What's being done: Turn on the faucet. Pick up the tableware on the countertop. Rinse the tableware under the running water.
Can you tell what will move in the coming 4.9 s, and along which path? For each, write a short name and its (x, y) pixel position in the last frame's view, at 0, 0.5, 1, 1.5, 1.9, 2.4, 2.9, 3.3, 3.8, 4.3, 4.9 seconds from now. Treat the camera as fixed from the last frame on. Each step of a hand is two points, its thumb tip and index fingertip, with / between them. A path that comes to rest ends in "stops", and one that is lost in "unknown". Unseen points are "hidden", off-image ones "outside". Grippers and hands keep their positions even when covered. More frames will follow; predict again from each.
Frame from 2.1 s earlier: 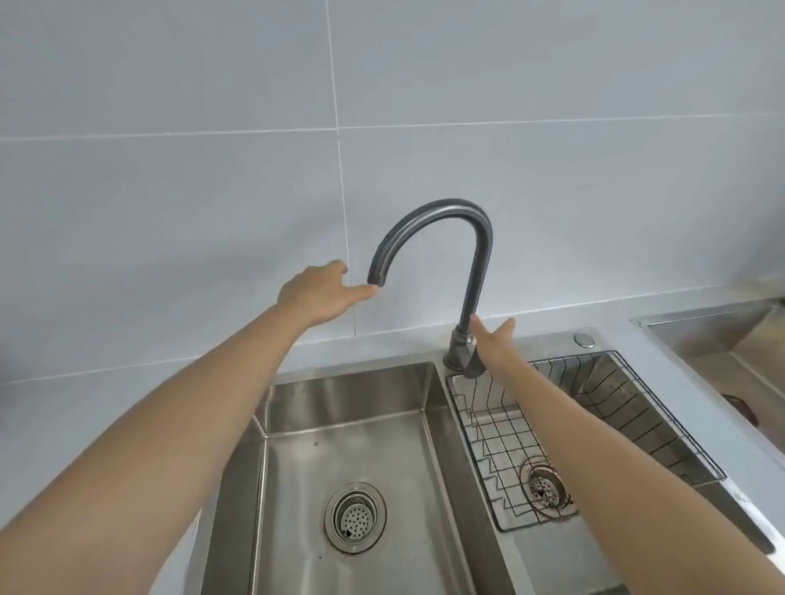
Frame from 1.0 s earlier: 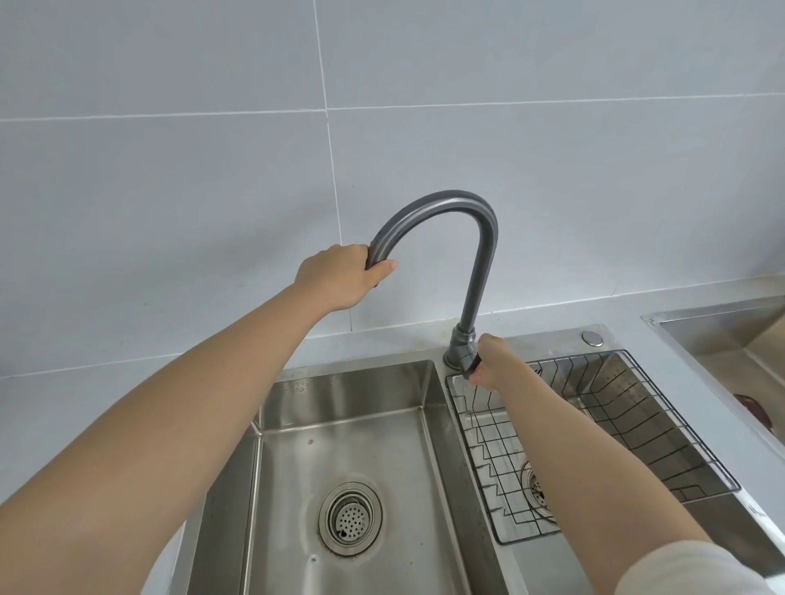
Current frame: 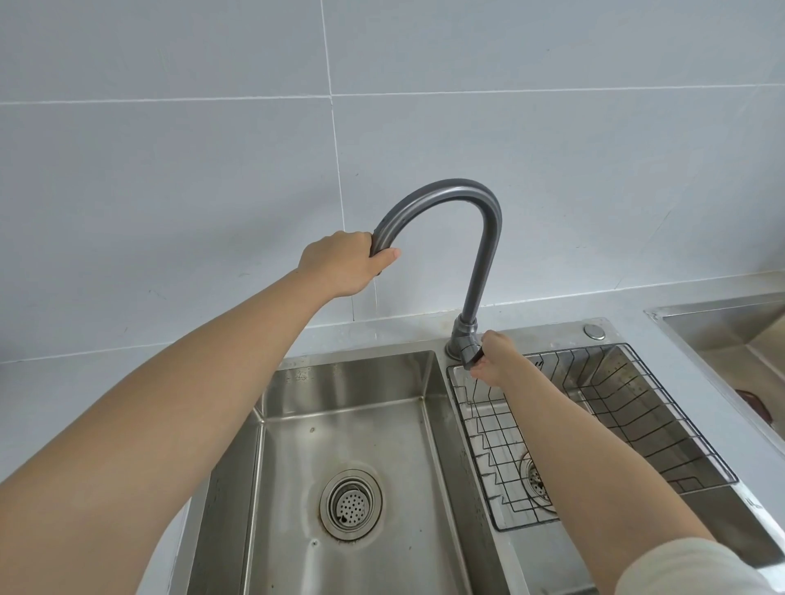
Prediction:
long twisted metal bar spoon with fork end: hidden hidden hidden (97, 553) (97, 553) (102, 589) (113, 575) (166, 521) (293, 469) (302, 448) (302, 407)
left hand: (394, 245)/(368, 268) (394, 242)/(365, 266) (357, 294)/(328, 246) (220, 435)/(181, 390) outside/(27, 588) outside outside (140, 553)/(141, 569) (275, 504)/(259, 528) (265, 481)/(252, 508) (272, 424)/(264, 445)
right hand: (481, 342)/(473, 343) (481, 340)/(470, 346) (445, 314)/(486, 284) (267, 396)/(294, 327) (110, 513)/(123, 438) (142, 511)/(115, 521) (135, 513)/(118, 525) (202, 452)/(179, 456) (349, 479)/(319, 458) (377, 354)/(371, 361) (374, 338)/(365, 341)

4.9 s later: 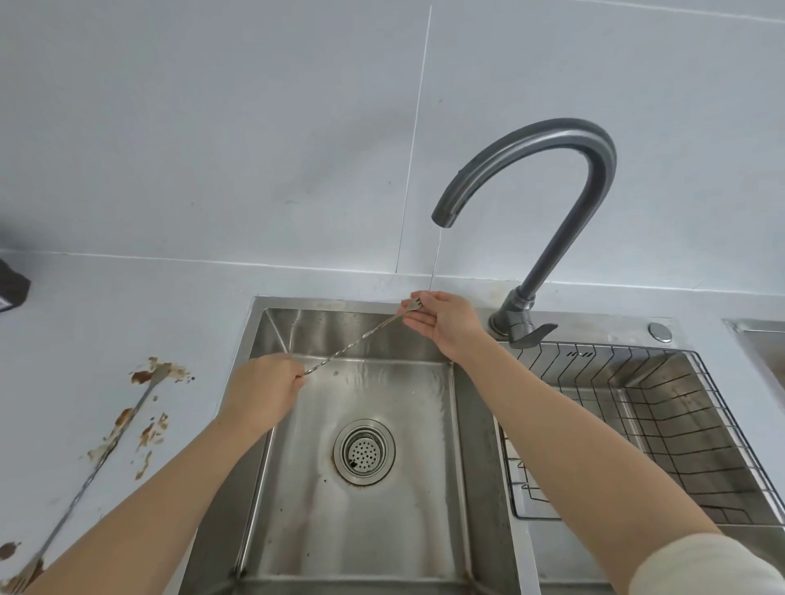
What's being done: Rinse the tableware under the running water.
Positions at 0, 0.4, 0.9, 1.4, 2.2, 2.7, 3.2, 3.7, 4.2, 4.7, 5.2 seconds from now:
long twisted metal bar spoon with fork end: (335, 356) (337, 343) (343, 308) (358, 281) (330, 298) (343, 292) (331, 291) (338, 295) (364, 293) (375, 286) (362, 288)
left hand: (303, 367)/(292, 387) (309, 353)/(298, 373) (269, 344)/(286, 341) (351, 292)/(359, 312) (312, 294)/(319, 296) (321, 287)/(330, 291) (302, 280)/(315, 290) (312, 288)/(326, 291) (338, 289)/(353, 291) (346, 279)/(360, 285) (337, 277)/(348, 289)
right hand: (421, 297)/(411, 299) (424, 285)/(421, 290) (421, 291)/(418, 296) (456, 286)/(442, 288) (420, 287)/(412, 292) (416, 284)/(421, 284) (426, 282)/(420, 283) (429, 292)/(420, 281) (438, 282)/(414, 288) (444, 270)/(424, 282) (430, 278)/(420, 285)

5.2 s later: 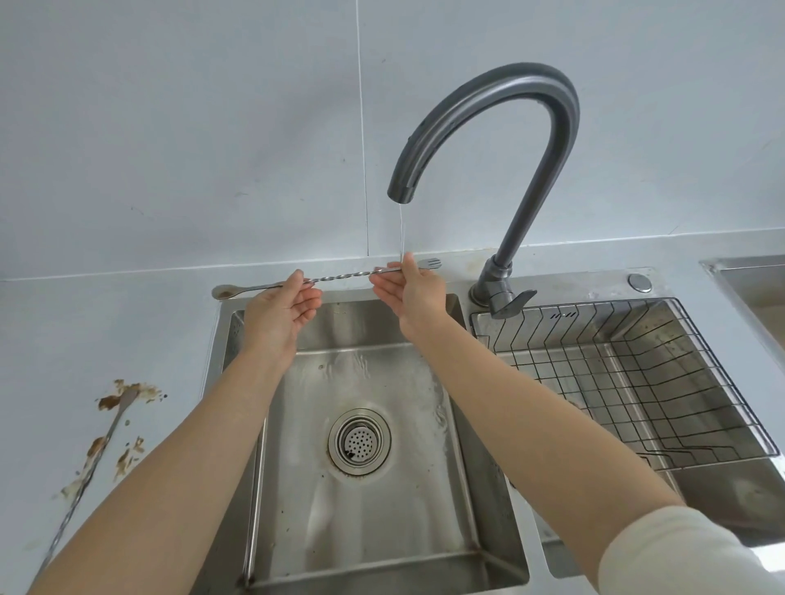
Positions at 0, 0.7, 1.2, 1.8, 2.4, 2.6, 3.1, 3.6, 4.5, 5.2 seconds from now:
long twisted metal bar spoon with fork end: (329, 278) (334, 280) (342, 282) (329, 273) (342, 267) (354, 263) (379, 260) (368, 229) (418, 234) (393, 278)
left hand: (300, 270)/(313, 281) (307, 274)/(320, 284) (315, 276)/(328, 287) (300, 270)/(313, 275) (309, 259)/(320, 265) (317, 256)/(328, 261) (389, 258)/(390, 258) (391, 267)/(396, 275) (397, 292)/(401, 298) (376, 325)/(380, 334)
right hand: (399, 259)/(390, 267) (394, 261)/(385, 273) (391, 259)/(376, 275) (408, 257)/(384, 266) (425, 255)/(422, 259) (435, 263)/(443, 258) (444, 273)/(447, 275) (396, 295)/(395, 297) (396, 261)/(406, 255) (387, 257)/(384, 273)

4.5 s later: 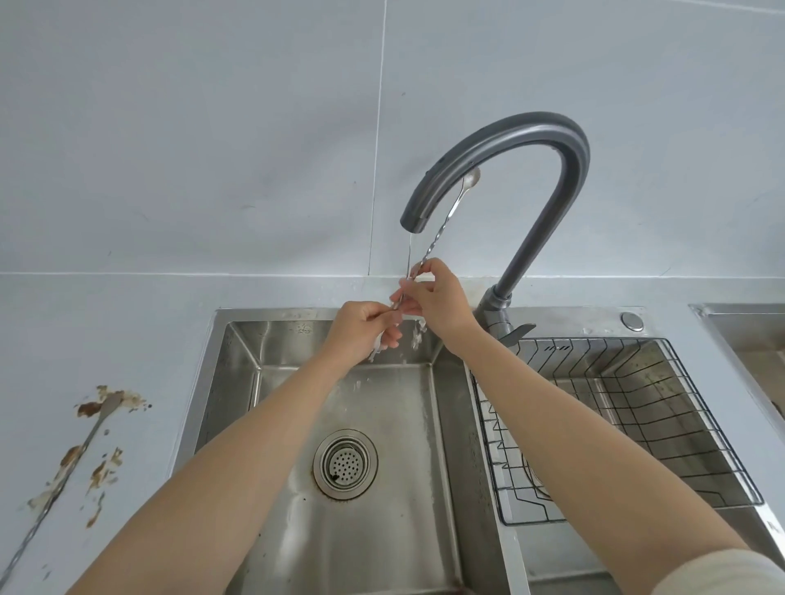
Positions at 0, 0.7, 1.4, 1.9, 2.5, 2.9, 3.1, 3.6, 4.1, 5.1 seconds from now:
long twisted metal bar spoon with fork end: (424, 260) (396, 301) (388, 308) (379, 322) (370, 338) (360, 347) (360, 349) (348, 368) (339, 361) (346, 356)
left hand: (398, 316)/(402, 323) (375, 348)/(378, 357) (363, 356)/(367, 367) (350, 362)/(351, 385) (340, 382)/(345, 404) (326, 392)/(331, 414) (326, 395)/(330, 417) (311, 412)/(314, 433) (302, 400)/(302, 418) (321, 399)/(311, 417)
right hand: (400, 285)/(411, 281) (391, 281)/(388, 296) (382, 292)/(380, 297) (388, 280)/(378, 302) (389, 286)/(387, 279) (382, 289)/(379, 285) (394, 277)/(384, 283) (392, 293)/(395, 296) (391, 292)/(389, 289) (410, 265)/(395, 289)

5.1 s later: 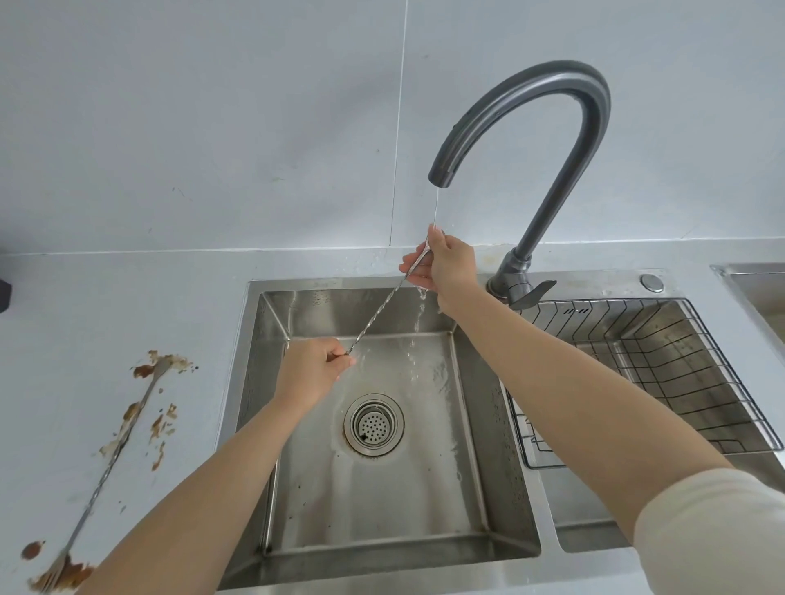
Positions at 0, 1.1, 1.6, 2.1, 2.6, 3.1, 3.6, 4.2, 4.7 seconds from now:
long twisted metal bar spoon with fork end: (377, 314) (390, 292) (411, 266) (441, 221) (459, 184) (458, 171) (427, 252) (417, 332) (441, 408)
left hand: (354, 355)/(346, 371) (363, 338)/(355, 348) (388, 312)/(381, 323) (413, 280)/(413, 289) (433, 239)/(437, 246) (430, 237)/(438, 247) (411, 316)/(413, 334) (414, 396)/(409, 416) (448, 463)/(445, 476)
right hand: (435, 226)/(421, 248) (424, 229)/(410, 248) (417, 237)/(415, 240) (426, 233)/(427, 231) (455, 178)/(451, 181) (457, 165)/(453, 166) (421, 243)/(421, 250) (409, 323)/(409, 326) (444, 410)/(444, 404)

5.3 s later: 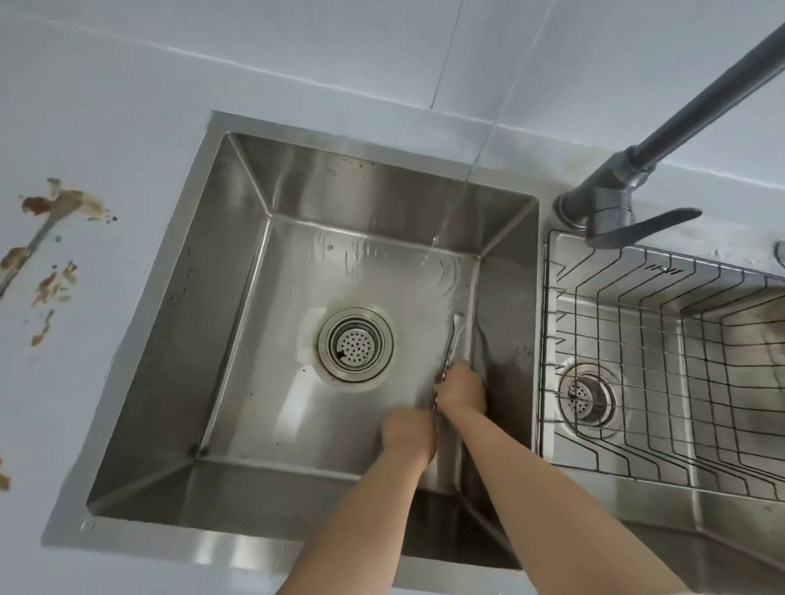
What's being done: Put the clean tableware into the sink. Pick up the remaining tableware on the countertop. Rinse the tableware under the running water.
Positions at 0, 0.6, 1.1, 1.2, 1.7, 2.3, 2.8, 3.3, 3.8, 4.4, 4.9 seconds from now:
long twisted metal bar spoon with fork end: (12, 272) (12, 272) (19, 320) (31, 325) (49, 317) (130, 295) (297, 277) (349, 168) (323, 113) (347, 122) (339, 130)
left hand: (415, 428)/(418, 424) (300, 371)/(300, 373) outside outside outside (38, 321)/(24, 353) (217, 294)/(197, 335) (250, 143)/(293, 162) (175, 142)/(230, 122) (228, 152)/(275, 135) (218, 155)/(256, 134)
right hand: (444, 383)/(451, 377) (345, 314)/(365, 300) (2, 245)/(5, 227) (34, 250)/(14, 236) (28, 239)/(6, 254) (194, 252)/(126, 231) (457, 197)/(494, 165) (513, 127)/(497, 135) (458, 122)/(466, 121) (506, 108)/(505, 109) (488, 132)/(481, 132)

